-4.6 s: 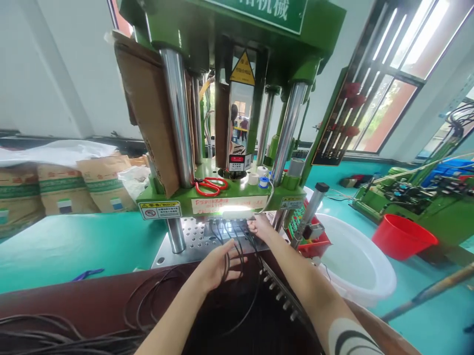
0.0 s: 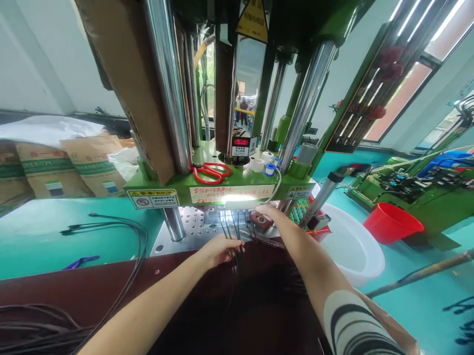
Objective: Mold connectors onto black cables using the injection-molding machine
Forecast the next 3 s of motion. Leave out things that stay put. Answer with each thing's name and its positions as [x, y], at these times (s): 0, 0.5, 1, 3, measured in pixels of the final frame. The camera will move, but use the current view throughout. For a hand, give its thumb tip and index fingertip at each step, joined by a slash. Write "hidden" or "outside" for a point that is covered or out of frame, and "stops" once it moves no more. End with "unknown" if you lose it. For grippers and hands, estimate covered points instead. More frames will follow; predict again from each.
left hand: [245, 243]/[244, 245] [239, 221]/[236, 224] [223, 216]/[219, 216] [229, 214]/[230, 215]

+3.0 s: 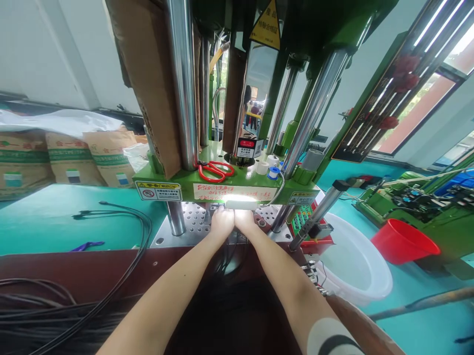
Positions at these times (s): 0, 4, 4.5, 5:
right hand: [234, 210]/[234, 214] [307, 336]/[307, 315] [307, 335]/[308, 319] [320, 334]/[316, 304]

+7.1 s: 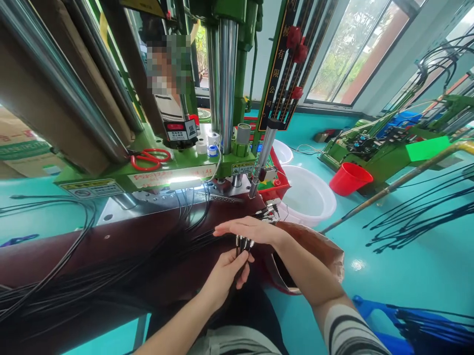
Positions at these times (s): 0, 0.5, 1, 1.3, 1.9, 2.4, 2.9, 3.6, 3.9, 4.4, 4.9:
slotted metal fixture bar: [227, 198] [227, 198] [222, 204] [230, 220] [230, 216] [234, 215] [233, 212] [231, 218] stops
bunch of black cables: [236, 270] [225, 261] [200, 259] [216, 261] [219, 261] [217, 260] [219, 260] [215, 258] [214, 257] [216, 254] [217, 261]
left hand: [248, 251]/[251, 262] [233, 237]/[236, 244] [212, 233]/[214, 239] [235, 241]/[230, 246] [234, 239]/[233, 244] [234, 235]/[233, 244] [236, 236]/[232, 248] [233, 233]/[222, 248] [231, 233]/[220, 247] [223, 226]/[222, 235] [223, 228]/[219, 235]
right hand: [232, 226]/[216, 227] [222, 224]/[212, 215] [236, 214]/[235, 214] [242, 228]/[234, 223] [241, 233]/[236, 223] [247, 232]/[241, 222] [248, 235]/[241, 223] [246, 235]/[238, 224] stops

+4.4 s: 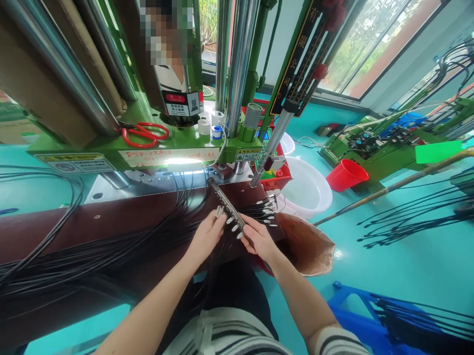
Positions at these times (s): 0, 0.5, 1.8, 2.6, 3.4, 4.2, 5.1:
slotted metal fixture bar: [229, 206] [227, 209] [216, 214] [217, 215] [222, 214] [227, 192] [197, 196]
bunch of black cables: [216, 243] [213, 249] [206, 252] [209, 251] [213, 253] [218, 220] [202, 226]
left hand: [224, 215]/[222, 224] [224, 217]/[218, 223] [210, 212]/[207, 221] [204, 210]/[199, 229] [208, 215]/[206, 216] [185, 210]/[179, 211] [167, 197]/[162, 201]
right hand: [244, 225]/[236, 214] [245, 225]/[237, 215] [239, 230]/[231, 219] [242, 230]/[232, 219] [245, 228]/[239, 219] [247, 198]/[240, 199] [230, 184]/[222, 183]

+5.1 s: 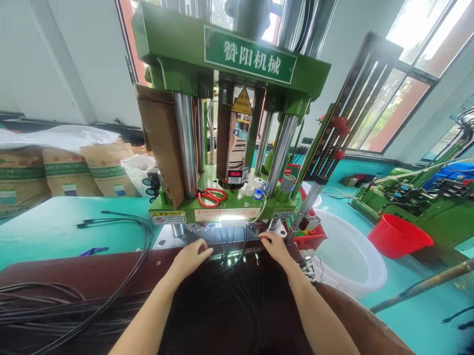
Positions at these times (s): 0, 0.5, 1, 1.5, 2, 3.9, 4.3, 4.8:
bunch of black cables: [227, 244] [227, 244] [227, 244] [227, 244] [227, 244] [227, 244] [233, 232] [230, 227]
left hand: [211, 249]/[205, 254] [211, 252]/[205, 256] [212, 252]/[205, 256] [211, 253]/[205, 256] [210, 253]/[205, 256] [212, 238]/[208, 233] [230, 225]/[231, 225] [231, 221]/[232, 218]
right hand: [264, 240]/[256, 239] [262, 242]/[255, 242] [262, 242]/[254, 243] [262, 242]/[254, 243] [262, 242]/[254, 243] [314, 249]/[315, 241] [323, 273]/[319, 268] unknown

